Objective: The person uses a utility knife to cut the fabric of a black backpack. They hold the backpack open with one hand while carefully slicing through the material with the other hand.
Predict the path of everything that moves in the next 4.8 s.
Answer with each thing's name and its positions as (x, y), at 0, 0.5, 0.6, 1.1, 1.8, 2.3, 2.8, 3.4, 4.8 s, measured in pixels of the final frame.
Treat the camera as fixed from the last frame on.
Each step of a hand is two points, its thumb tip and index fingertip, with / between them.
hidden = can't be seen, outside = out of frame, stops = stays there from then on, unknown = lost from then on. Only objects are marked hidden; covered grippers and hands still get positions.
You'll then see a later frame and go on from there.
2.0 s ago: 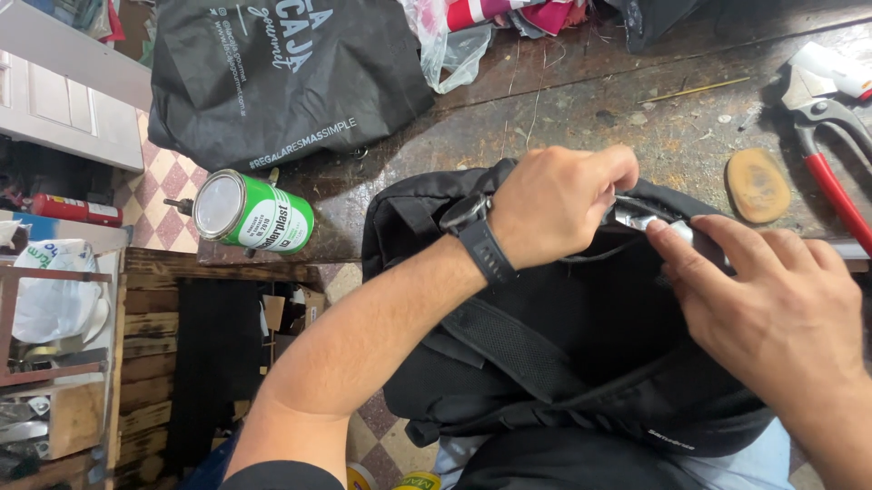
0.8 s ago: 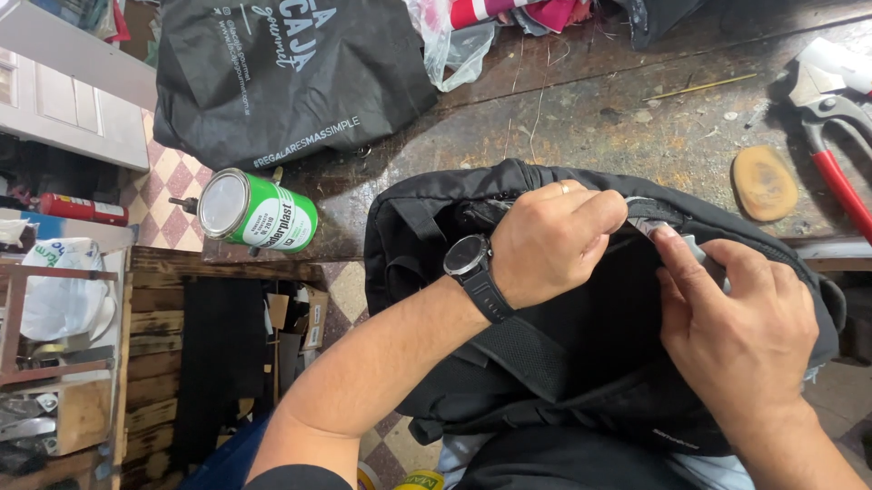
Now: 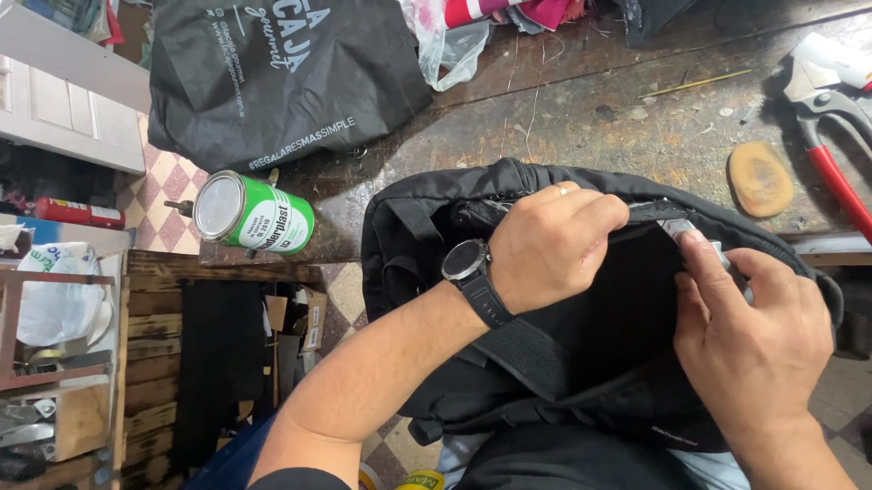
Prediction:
silver and yellow utility knife: (722, 267) (727, 270) (727, 268) (681, 317) (661, 300) (664, 313) (670, 301) (647, 295) (654, 292)
left hand: (593, 224)/(610, 228) (622, 219)/(624, 246) (625, 217)/(624, 241) (632, 187)/(637, 197) (626, 183)/(639, 194) (618, 176)/(637, 189) (619, 176)/(638, 192) (622, 171)/(639, 183) (619, 168)/(638, 179)
right hand: (700, 263)/(691, 238) (699, 267)/(694, 232) (702, 273)/(697, 235) (704, 297)/(692, 244) (682, 262)/(674, 220) (680, 267)/(663, 230) (689, 253)/(670, 219) (664, 253)/(652, 215) (669, 247)/(659, 210)

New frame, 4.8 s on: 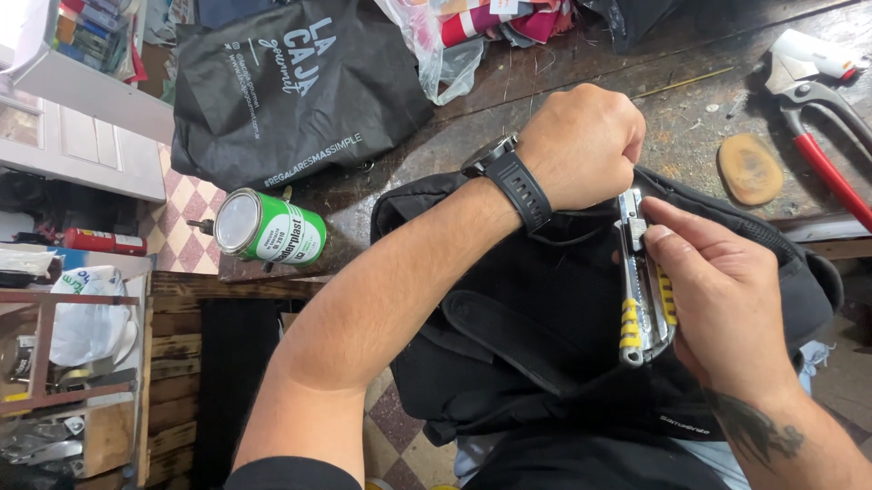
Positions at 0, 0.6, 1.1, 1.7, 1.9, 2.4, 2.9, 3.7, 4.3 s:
silver and yellow utility knife: (640, 276) (630, 274) (607, 266) (594, 256) (589, 260) (593, 271) (602, 267) (575, 266) (585, 265)
left hand: (602, 164)/(621, 173) (601, 164)/(621, 174) (602, 161)/(622, 172) (603, 157)/(620, 168) (602, 156)/(620, 166) (595, 155)/(615, 166) (599, 152)/(619, 160) (596, 151)/(625, 157) (572, 164)/(583, 169)
right hand: (650, 232)/(640, 200) (639, 225)/(631, 194) (619, 222)/(622, 188) (603, 220)/(612, 186) (599, 224)/(609, 192) (602, 236)/(609, 202) (608, 224)/(606, 191) (586, 226)/(594, 192) (591, 232)/(600, 199)

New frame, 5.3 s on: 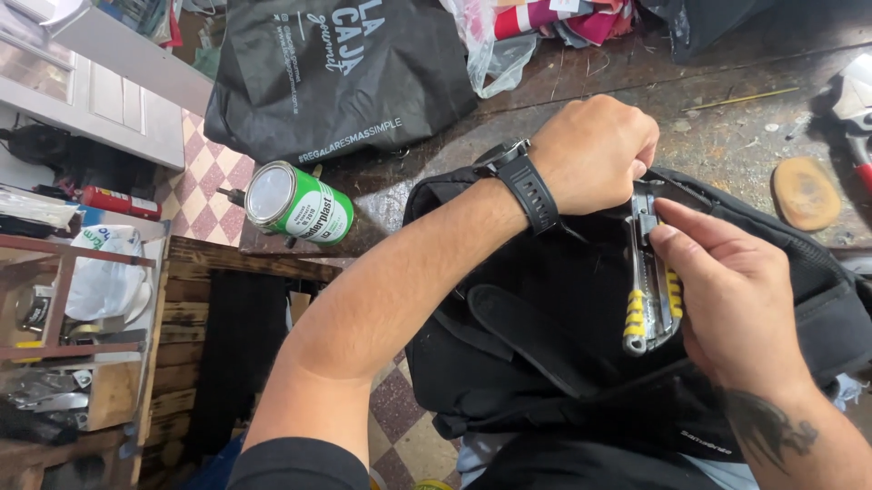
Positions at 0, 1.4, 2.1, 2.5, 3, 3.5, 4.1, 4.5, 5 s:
silver and yellow utility knife: (650, 269) (622, 262) (637, 264) (630, 260) (620, 272) (637, 260) (620, 263) (602, 267) (673, 290)
left hand: (631, 160)/(634, 172) (628, 155)/(632, 166) (622, 154)/(634, 164) (622, 154)/(634, 163) (611, 158)/(633, 161) (605, 161)/(629, 165) (607, 165)/(630, 165) (599, 159)/(626, 163) (597, 184)/(604, 173)
right hand: (656, 228)/(651, 200) (632, 218)/(636, 192) (641, 219)/(640, 193) (635, 213)/(626, 190) (627, 235)/(630, 206) (641, 217)/(633, 194) (625, 213)/(620, 190) (611, 231)/(618, 205) (677, 254)/(658, 220)

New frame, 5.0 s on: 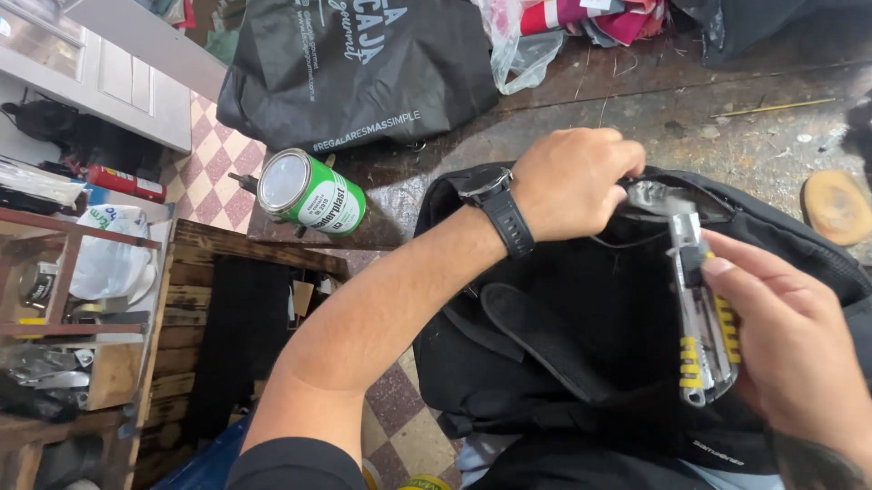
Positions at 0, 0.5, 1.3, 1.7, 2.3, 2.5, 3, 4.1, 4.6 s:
silver and yellow utility knife: (699, 302) (711, 233) (709, 224) (700, 211) (707, 182) (703, 179) (724, 183) (707, 183) (693, 177)
left hand: (622, 189)/(629, 178) (581, 172)/(614, 174) (590, 170)/(611, 172) (592, 169)/(611, 173) (595, 167)/(612, 172) (585, 170)/(608, 174) (582, 173)/(608, 172) (584, 173)/(612, 174) (600, 164)/(613, 172)
right hand: (705, 265)/(686, 229) (698, 252)/(691, 213) (692, 226)/(659, 206) (696, 213)/(661, 192) (743, 183)/(661, 169) (747, 208)/(660, 170) (753, 207)/(684, 174) (739, 202)/(668, 178) (727, 196)/(653, 174)

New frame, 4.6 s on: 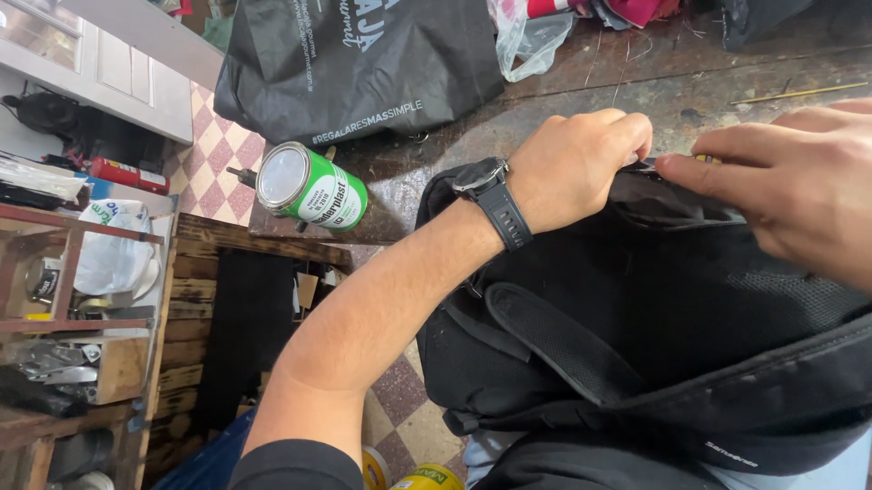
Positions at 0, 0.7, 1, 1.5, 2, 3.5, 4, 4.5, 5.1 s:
silver and yellow utility knife: (714, 163) (714, 162) (714, 164) (709, 165) (699, 188) (722, 219) (726, 204) (711, 189) (709, 187)
left hand: (614, 151)/(627, 159) (611, 153)/(629, 160) (607, 158)/(629, 161) (612, 156)/(630, 160) (616, 151)/(634, 156) (610, 165)/(638, 158) (613, 159)/(640, 150) (602, 168)/(649, 140) (603, 171)/(653, 141)
right hand: (750, 183)/(671, 161) (758, 192)/(673, 159) (754, 189)/(672, 164) (756, 192)/(668, 165) (716, 208)/(660, 178) (727, 227)/(673, 204) (729, 215)/(679, 196) (721, 206)/(666, 180) (723, 194)/(666, 175)

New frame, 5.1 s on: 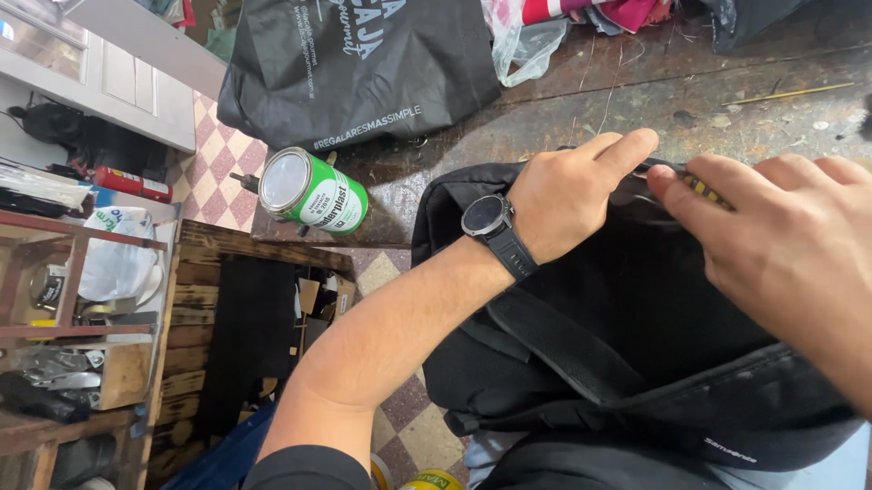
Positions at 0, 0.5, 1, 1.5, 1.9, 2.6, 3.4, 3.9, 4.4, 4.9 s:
black backpack: (643, 313) (644, 313) (644, 313) (643, 314) (643, 314) (641, 317) (643, 316) (644, 319) (653, 311) (663, 310)
silver and yellow utility knife: (703, 189) (718, 189) (711, 187) (700, 184) (698, 183) (695, 186) (707, 187) (731, 204) (827, 279) (801, 262)
left hand: (600, 175)/(648, 145) (597, 171)/(652, 133) (595, 170)/(651, 134) (603, 171)/(653, 136) (603, 170)/(653, 137) (604, 178)/(658, 141) (607, 174)/(662, 135) (603, 170)/(663, 132) (664, 188)/(681, 196) (695, 183)/(719, 171)
right hand: (717, 196)/(661, 178) (737, 207)/(674, 177) (732, 219)/(666, 175) (716, 209)/(660, 174) (711, 198)/(656, 174) (709, 194)/(661, 174) (728, 205)/(668, 170) (749, 219)/(692, 178) (804, 293)/(803, 247) (781, 264)/(774, 233)

